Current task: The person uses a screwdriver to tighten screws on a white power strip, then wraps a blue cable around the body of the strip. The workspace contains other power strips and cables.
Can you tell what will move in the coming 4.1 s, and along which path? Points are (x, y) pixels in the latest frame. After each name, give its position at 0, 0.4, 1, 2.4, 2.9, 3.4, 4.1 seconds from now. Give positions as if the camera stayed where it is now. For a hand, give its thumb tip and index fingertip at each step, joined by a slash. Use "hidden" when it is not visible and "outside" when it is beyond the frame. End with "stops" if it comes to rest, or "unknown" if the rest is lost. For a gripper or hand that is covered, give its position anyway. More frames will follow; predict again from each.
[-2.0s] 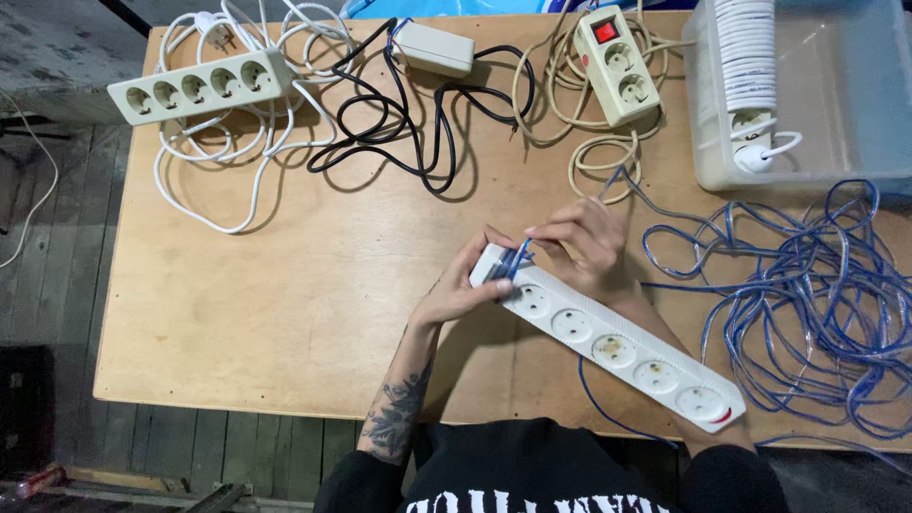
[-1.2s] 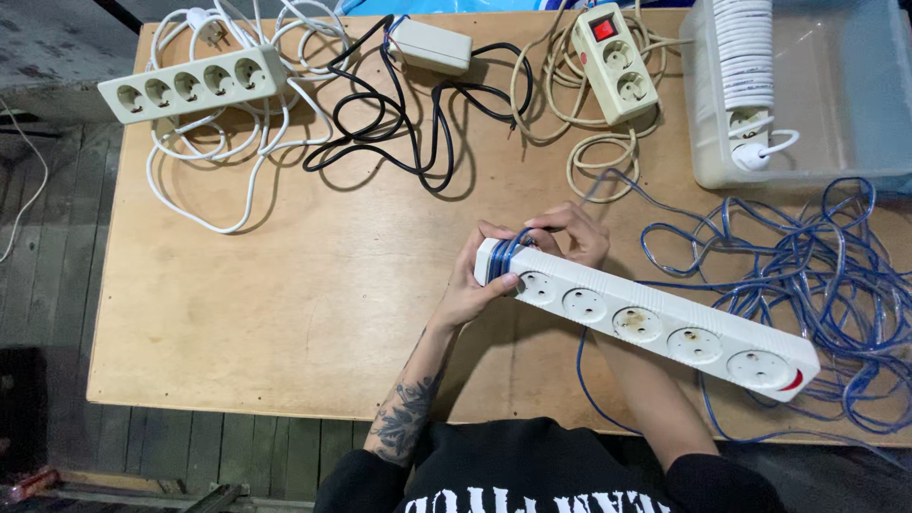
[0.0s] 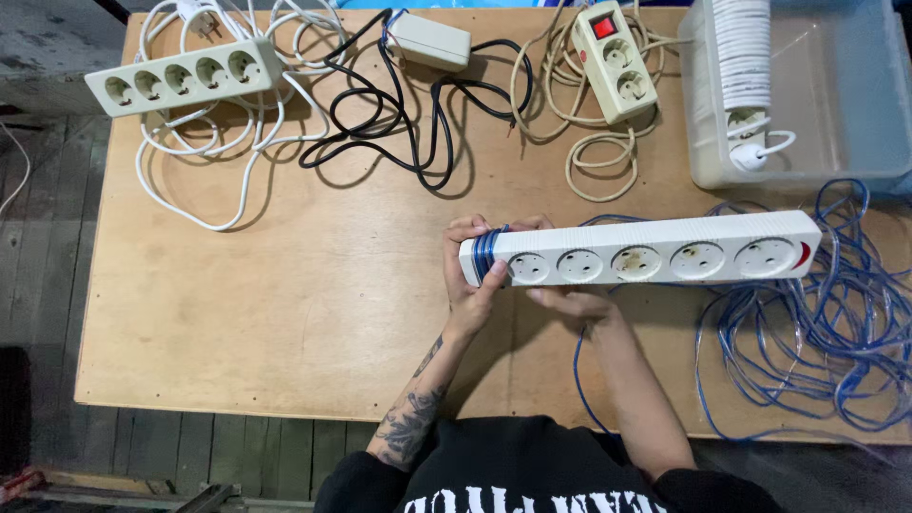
white five-socket power strip with red indicator: (638, 254) (653, 251) (622, 204) (569, 159) (597, 223) (596, 262) (589, 279)
left hand: (504, 264)/(481, 233) (514, 273)/(506, 225) (499, 234)/(494, 218) (456, 204)/(443, 204) (491, 217)/(478, 205) (502, 223)/(486, 200) (535, 270)/(489, 200)
right hand: (528, 295)/(517, 236) (536, 291)/(531, 242) (524, 267)/(531, 236) (517, 286)/(517, 275) (550, 295)/(529, 264) (527, 269)/(528, 251) (533, 270)/(534, 249)

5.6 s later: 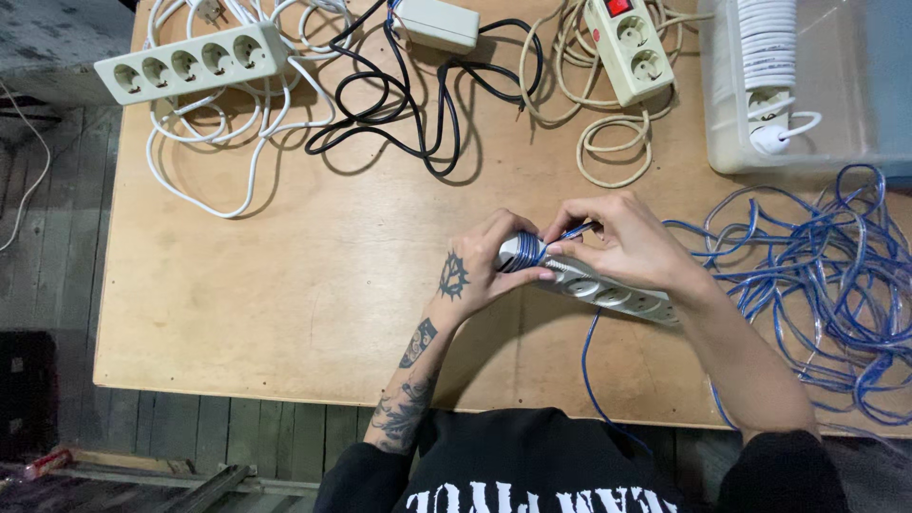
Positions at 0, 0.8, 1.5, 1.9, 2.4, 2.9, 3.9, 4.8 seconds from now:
white five-socket power strip with red indicator: (596, 286) (601, 295) (611, 326) (622, 337) (641, 327) (671, 262) (676, 191) (607, 126)
long blue cable: (812, 282) (815, 282) (817, 282) (815, 282) (813, 283) (815, 313) (815, 291) (814, 292)
left hand: (556, 275)/(532, 233) (547, 272)/(531, 239) (541, 286)/(532, 258) (534, 285)/(526, 259) (525, 265)/(515, 241) (519, 248)/(506, 220) (541, 257)/(532, 215) (485, 220)/(501, 210)
right hand: (555, 253)/(554, 237) (551, 258)/(550, 245) (554, 265)/(549, 242) (551, 260)/(550, 248) (539, 241)/(544, 231) (548, 245)/(542, 219) (547, 257)/(550, 240) (552, 255)/(555, 252)

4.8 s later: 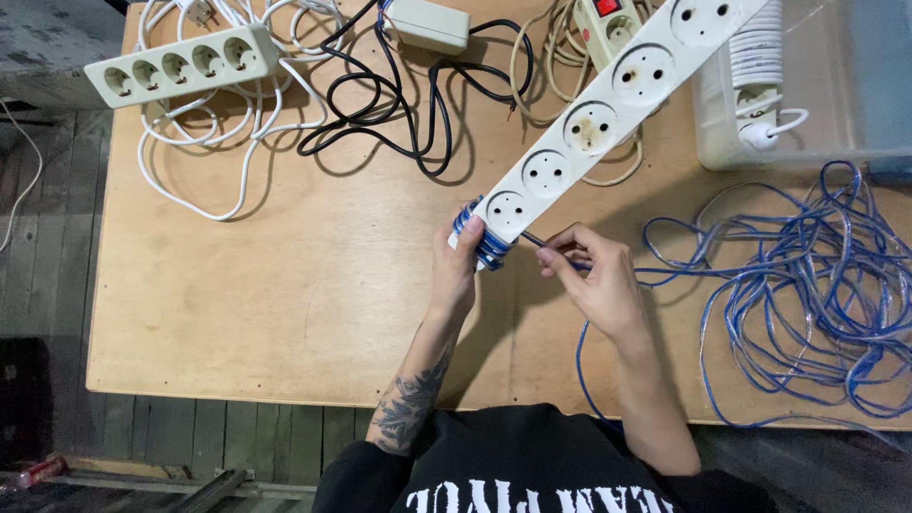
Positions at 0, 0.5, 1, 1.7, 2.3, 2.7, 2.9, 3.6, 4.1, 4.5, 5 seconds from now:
white five-socket power strip with red indicator: (596, 123) (615, 124) (606, 150) (616, 254) (624, 281) (619, 306) (617, 302) (609, 305) (632, 334) (640, 347) (653, 330)
left hand: (476, 218)/(493, 208) (520, 234)/(499, 213) (532, 239)/(501, 210) (532, 256)/(517, 223) (537, 264)/(531, 232) (542, 298)/(536, 249) (545, 299)/(535, 250) (534, 300)/(518, 258) (529, 309)/(517, 261) (527, 312)/(516, 265) (515, 298)/(501, 256)
right hand: (543, 252)/(547, 249) (544, 251)/(552, 257) (548, 268)/(551, 251) (541, 289)/(555, 271) (552, 280)/(562, 251) (564, 268)/(560, 251) (559, 265)/(561, 237) (549, 276)/(549, 247) (551, 250)/(565, 235) (537, 250)/(555, 237) (522, 266)/(530, 257)

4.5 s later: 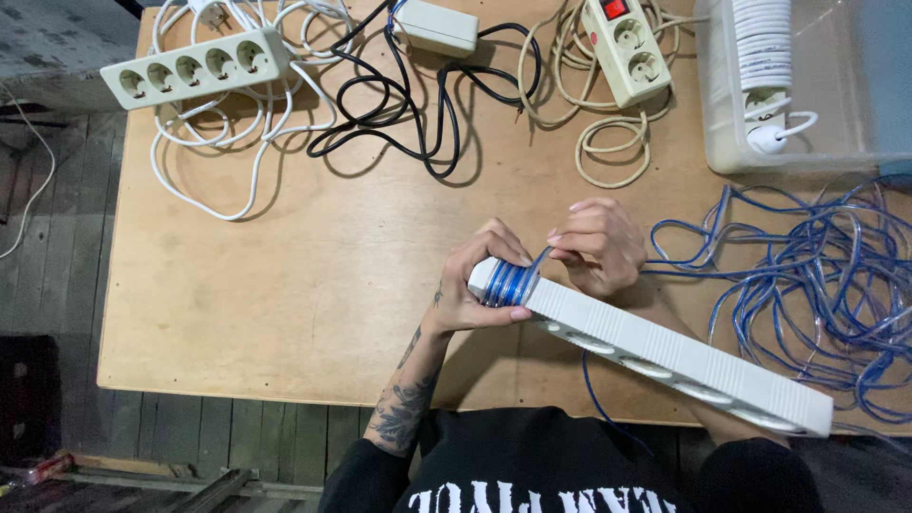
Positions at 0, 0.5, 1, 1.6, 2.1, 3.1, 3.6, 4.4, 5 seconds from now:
white five-socket power strip with red indicator: (644, 348) (658, 330) (671, 272) (649, 211) (646, 197) (621, 171) (616, 217) (616, 260) (594, 280)
long blue cable: (809, 282) (811, 281) (813, 309) (810, 295) stops
left hand: (531, 312)/(520, 266) (519, 299)/(505, 256) (518, 272)/(497, 239) (509, 245)/(484, 222) (527, 242)/(493, 216) (526, 240)/(487, 201) (525, 254)/(497, 210) (537, 271)/(521, 222) (533, 292)/(528, 237)
right hand: (541, 250)/(559, 237) (526, 266)/(534, 257) (538, 285)/(527, 257) (539, 269)/(539, 260) (540, 269)/(537, 268) (544, 274)/(548, 248) (558, 315)/(565, 304) (557, 285)/(565, 270) (554, 271)/(561, 241)

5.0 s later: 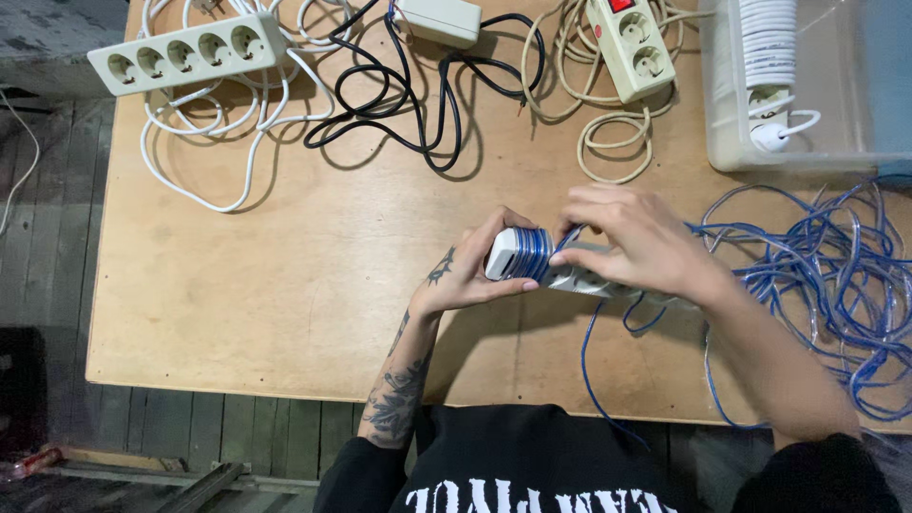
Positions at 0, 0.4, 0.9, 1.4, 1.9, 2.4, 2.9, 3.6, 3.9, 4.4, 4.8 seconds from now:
white five-socket power strip with red indicator: (598, 275) (600, 288) (607, 289) (600, 292) (578, 271) (595, 313) (631, 341) (667, 315) (667, 295) (688, 311) (679, 290)
left hand: (537, 287)/(533, 231) (537, 293)/(532, 234) (553, 279)/(530, 229) (540, 277)/(520, 235) (524, 270)/(501, 229) (530, 291)/(513, 247) (527, 295)/(517, 243) (541, 269)/(524, 230) (537, 261)/(518, 227) (551, 266)/(535, 228) (540, 256)/(521, 222)
right hand: (558, 266)/(566, 236) (561, 275)/(567, 253) (558, 279)/(564, 250) (598, 274)/(587, 253) (659, 259)/(661, 257) (646, 205)/(648, 195) (568, 231)/(571, 242) (529, 263)/(550, 233) (535, 247)/(547, 225) (547, 239)/(564, 219) (538, 241)/(551, 221)

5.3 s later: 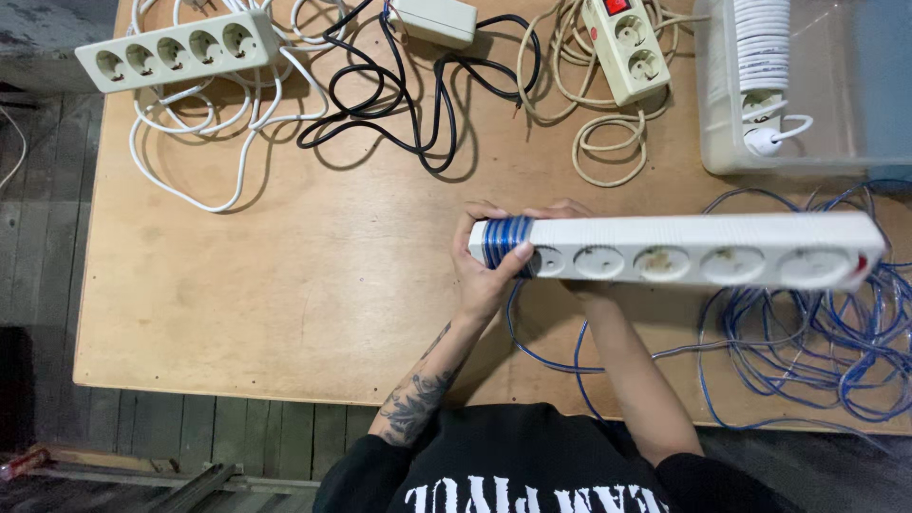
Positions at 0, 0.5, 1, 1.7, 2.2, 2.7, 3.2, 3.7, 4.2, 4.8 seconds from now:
white five-socket power strip with red indicator: (670, 251) (633, 181) (634, 178) (640, 161) (614, 139) (593, 156) (597, 173) (592, 222) (591, 242) (578, 272)
long blue cable: (804, 302) (795, 287) (791, 288) (793, 287) (792, 285) (789, 284) (787, 287) stops
left hand: (529, 246)/(503, 216) (507, 225)/(478, 210) (515, 231)/(479, 211) (531, 247)/(512, 209) (512, 229)/(488, 201) (518, 226)/(494, 196) (520, 230)/(497, 203) (530, 248)/(509, 204) (529, 254)/(511, 218) (527, 274)/(516, 232)
right hand: (532, 238)/(532, 217) (535, 242)/(529, 230) (526, 255)/(527, 240) (540, 249)/(543, 245) (543, 254)/(544, 240) (544, 256)/(550, 238) (542, 263)/(551, 256) (546, 261)/(557, 242) (539, 265)/(551, 245) (537, 271)/(542, 234)

